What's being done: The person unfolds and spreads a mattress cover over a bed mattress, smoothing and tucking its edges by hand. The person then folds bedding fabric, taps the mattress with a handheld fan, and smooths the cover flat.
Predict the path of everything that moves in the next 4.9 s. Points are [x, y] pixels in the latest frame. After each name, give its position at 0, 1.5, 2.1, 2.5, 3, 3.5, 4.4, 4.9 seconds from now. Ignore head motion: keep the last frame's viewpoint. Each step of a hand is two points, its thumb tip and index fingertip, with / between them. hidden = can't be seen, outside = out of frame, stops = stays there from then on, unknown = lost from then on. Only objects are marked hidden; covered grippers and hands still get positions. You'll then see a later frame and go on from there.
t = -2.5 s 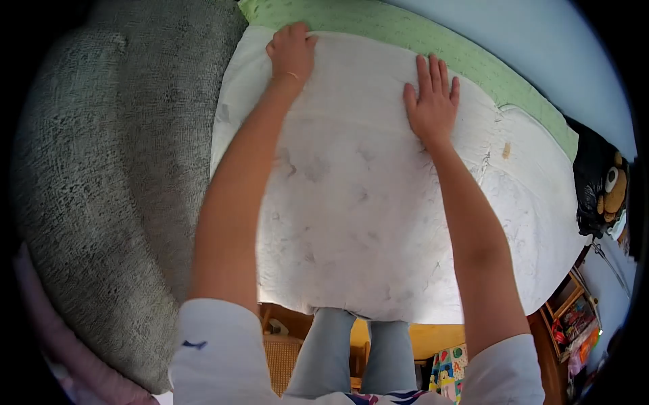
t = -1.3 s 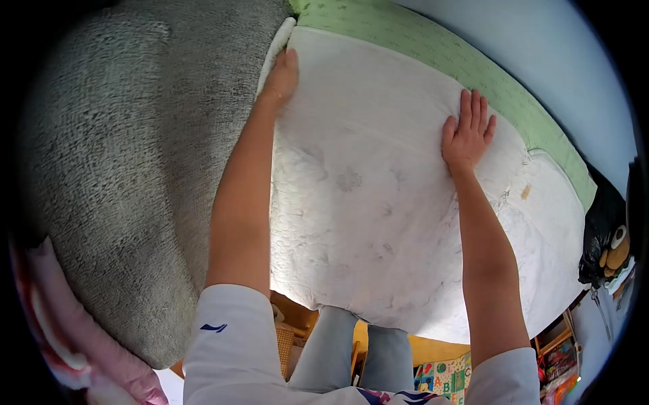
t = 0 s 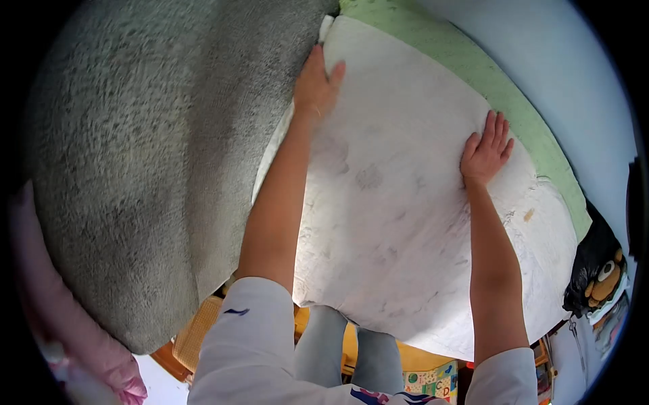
white quilted mattress cover: [416, 197] [383, 253] [388, 249] [396, 248] [399, 242] [397, 238] [364, 264] [382, 282]
left hand: [344, 70]/[314, 51] [272, 246]/[250, 234] [259, 254]/[251, 241] [254, 255]/[252, 244] [253, 253]/[259, 244] [253, 250]/[259, 242] [254, 246]/[258, 238] [255, 251]/[260, 248]
right hand: [475, 133]/[492, 112] [265, 211]/[257, 201] [254, 227]/[253, 213] [253, 224]/[262, 210] [257, 232]/[265, 220] [250, 248]/[256, 233] [257, 262]/[250, 251] [303, 303]/[293, 294]

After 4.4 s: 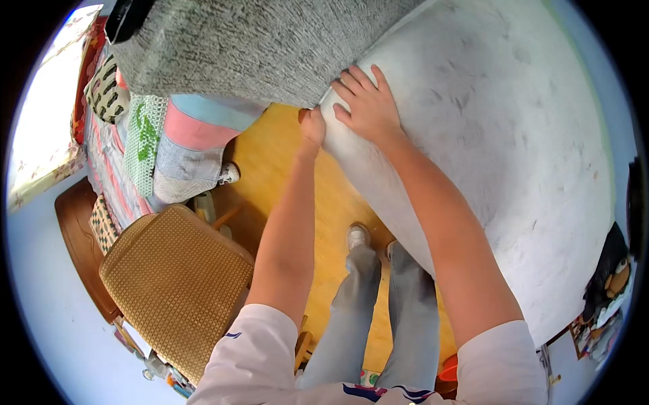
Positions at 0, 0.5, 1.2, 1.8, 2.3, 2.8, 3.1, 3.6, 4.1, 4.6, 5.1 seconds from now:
white quilted mattress cover: [497, 152] [499, 176] [497, 184] [505, 217] [516, 250] [535, 275] [539, 278] [539, 278] [528, 287] [535, 286] [540, 282]
black plastic bag bundle with teddy bear and clothes: [608, 268] [608, 268] [608, 268] [608, 268] [608, 268] [608, 268] [608, 268] [608, 268] [608, 268] [608, 268] [593, 282]
left hand: [316, 105]/[315, 105] [305, 119]/[309, 123] [325, 141]/[337, 140] [416, 212]/[410, 195] [498, 300]/[511, 288] [537, 324]/[552, 314] [554, 318]/[569, 307] [560, 313]/[573, 301] [545, 325]/[554, 318] [547, 326]/[554, 318] [590, 312]/[588, 300]
right hand: [340, 104]/[339, 82] [382, 201]/[385, 171] [432, 266]/[454, 244] [497, 296]/[513, 297] [506, 327]/[520, 320] [544, 336]/[552, 334] [562, 324]/[568, 323] [567, 318]/[573, 318] [566, 316]/[573, 317] [582, 319]/[578, 312] [594, 302]/[595, 294]

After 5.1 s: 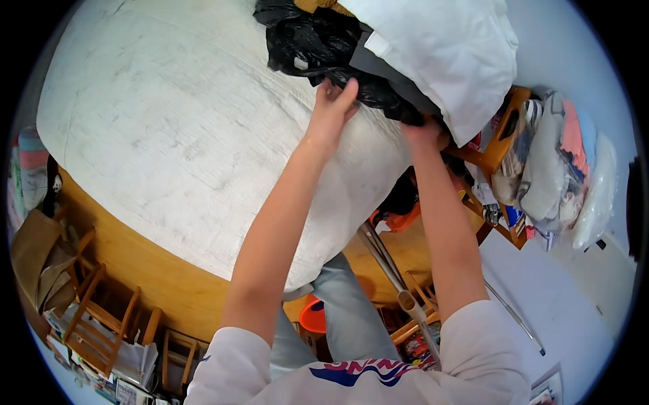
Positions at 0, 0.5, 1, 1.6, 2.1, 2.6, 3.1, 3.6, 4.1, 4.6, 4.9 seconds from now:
white quilted mattress cover: [198, 127] [198, 127] [200, 133] [215, 129] [205, 138] [181, 132] [176, 132] [177, 123] [169, 114] [174, 110] [167, 103]
black plastic bag bundle with teddy bear and clothes: [330, 51] [339, 36] hidden hidden hidden [316, 41] [308, 15] [315, 7] outside outside [299, 16]
left hand: [352, 87]/[338, 80] [372, 34]/[378, 32] [399, 126]/[401, 120] [434, 95]/[435, 87] [417, 104]/[414, 94] [254, 26]/[257, 15] [253, 23]/[256, 8] [264, 24]/[264, 21] [268, 21]/[269, 17] outside outside

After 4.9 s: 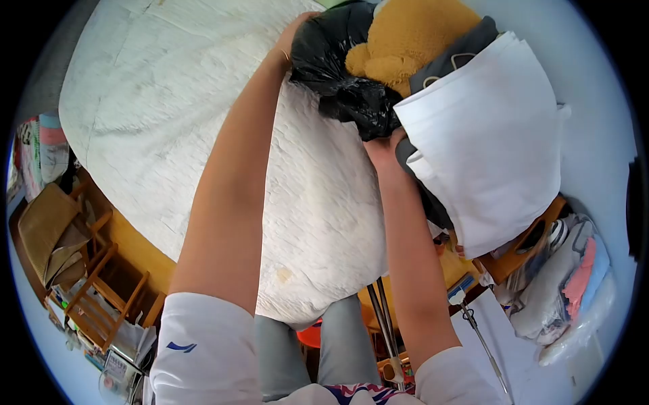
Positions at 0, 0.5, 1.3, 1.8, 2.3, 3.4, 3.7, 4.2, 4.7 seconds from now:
white quilted mattress cover: [198, 122] [237, 154] [228, 170] [209, 233] [221, 251] [257, 358] [298, 335] [279, 375] [294, 303]
light green sheet: hidden hidden hidden hidden hidden [294, 345] [339, 306] [384, 308] [407, 277]
orange and cream patterned sheet: hidden hidden hidden hidden hidden [231, 245] [245, 236] [324, 261] [318, 195]
black plastic bag bundle with teddy bear and clothes: [350, 81] [347, 164] stops
left hand: [323, 35]/[323, 17] [283, 3]/outside [291, 75]/[297, 47] [287, 273]/[278, 254] [231, 288]/[244, 281] [283, 325]/[270, 304] [265, 257]/[262, 232] [270, 200]/[298, 171] [315, 190]/[295, 170]
right hand: [399, 112]/[386, 99] [316, 168]/[326, 139] [318, 163]/[326, 135] [286, 218]/[282, 196] [281, 252]/[274, 236] [301, 341]/[320, 327] [346, 318]/[421, 251] [292, 239]/[289, 181] [334, 175]/[336, 137]

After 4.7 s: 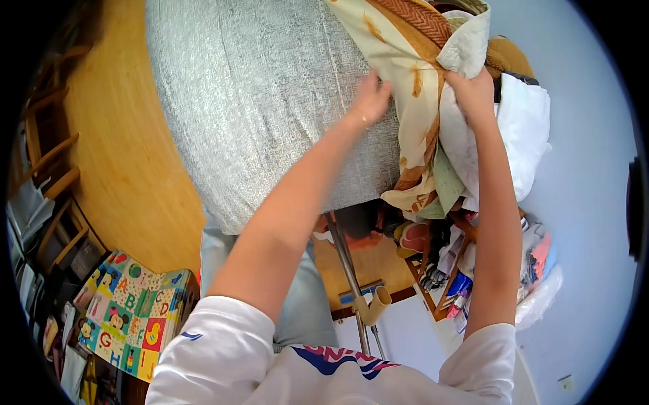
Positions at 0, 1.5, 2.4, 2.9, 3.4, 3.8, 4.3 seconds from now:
white quilted mattress cover: [461, 91] [424, 136] [425, 100] [445, 82] stops
light green sheet: [446, 177] [384, 194] [351, 67] [351, 67] [351, 67] [351, 67] outside
orange and cream patterned sheet: [411, 81] [302, 64] [237, 134] [240, 130] [231, 108] [238, 103] [242, 67]
red handheld fan: hidden hidden [332, 142] [307, 105] [306, 114] [433, 150] [446, 175]
left hand: [390, 84]/[373, 66] [392, 85]/[368, 66] [181, 276]/[178, 281] [198, 245]/[184, 240] [175, 151]/[176, 152] [164, 165]/[160, 167] [416, 79]/[391, 47]
right hand: [450, 71]/[457, 58] [474, 94]/[450, 96] [449, 60]/[463, 54] [316, 111]/[321, 108] [386, 121]/[383, 116] [498, 130]/[490, 124] [517, 149]/[504, 146]

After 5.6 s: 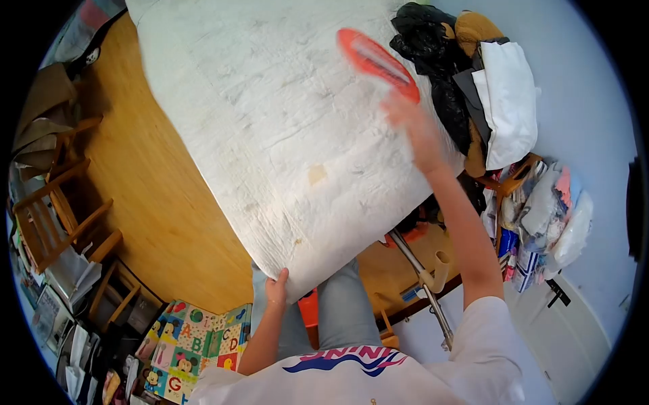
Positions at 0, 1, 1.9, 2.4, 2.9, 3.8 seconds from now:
white quilted mattress cover: [284, 122] [293, 81] [417, 45] [368, 22] [269, 24] [317, 6]
red handheld fan: [380, 66] [383, 46] [569, 119] [517, 98] [530, 105] [530, 105]
left hand: [286, 269]/[281, 267] [278, 252]/[256, 244] [255, 249]/[242, 245] [261, 221]/[253, 214] [268, 42]/[278, 24] outside
right hand: [400, 120]/[393, 109] [409, 96]/[410, 82] [553, 169]/[552, 158] [531, 141]/[531, 142] [366, 26]/[366, 14] [365, 29]/[383, 22]

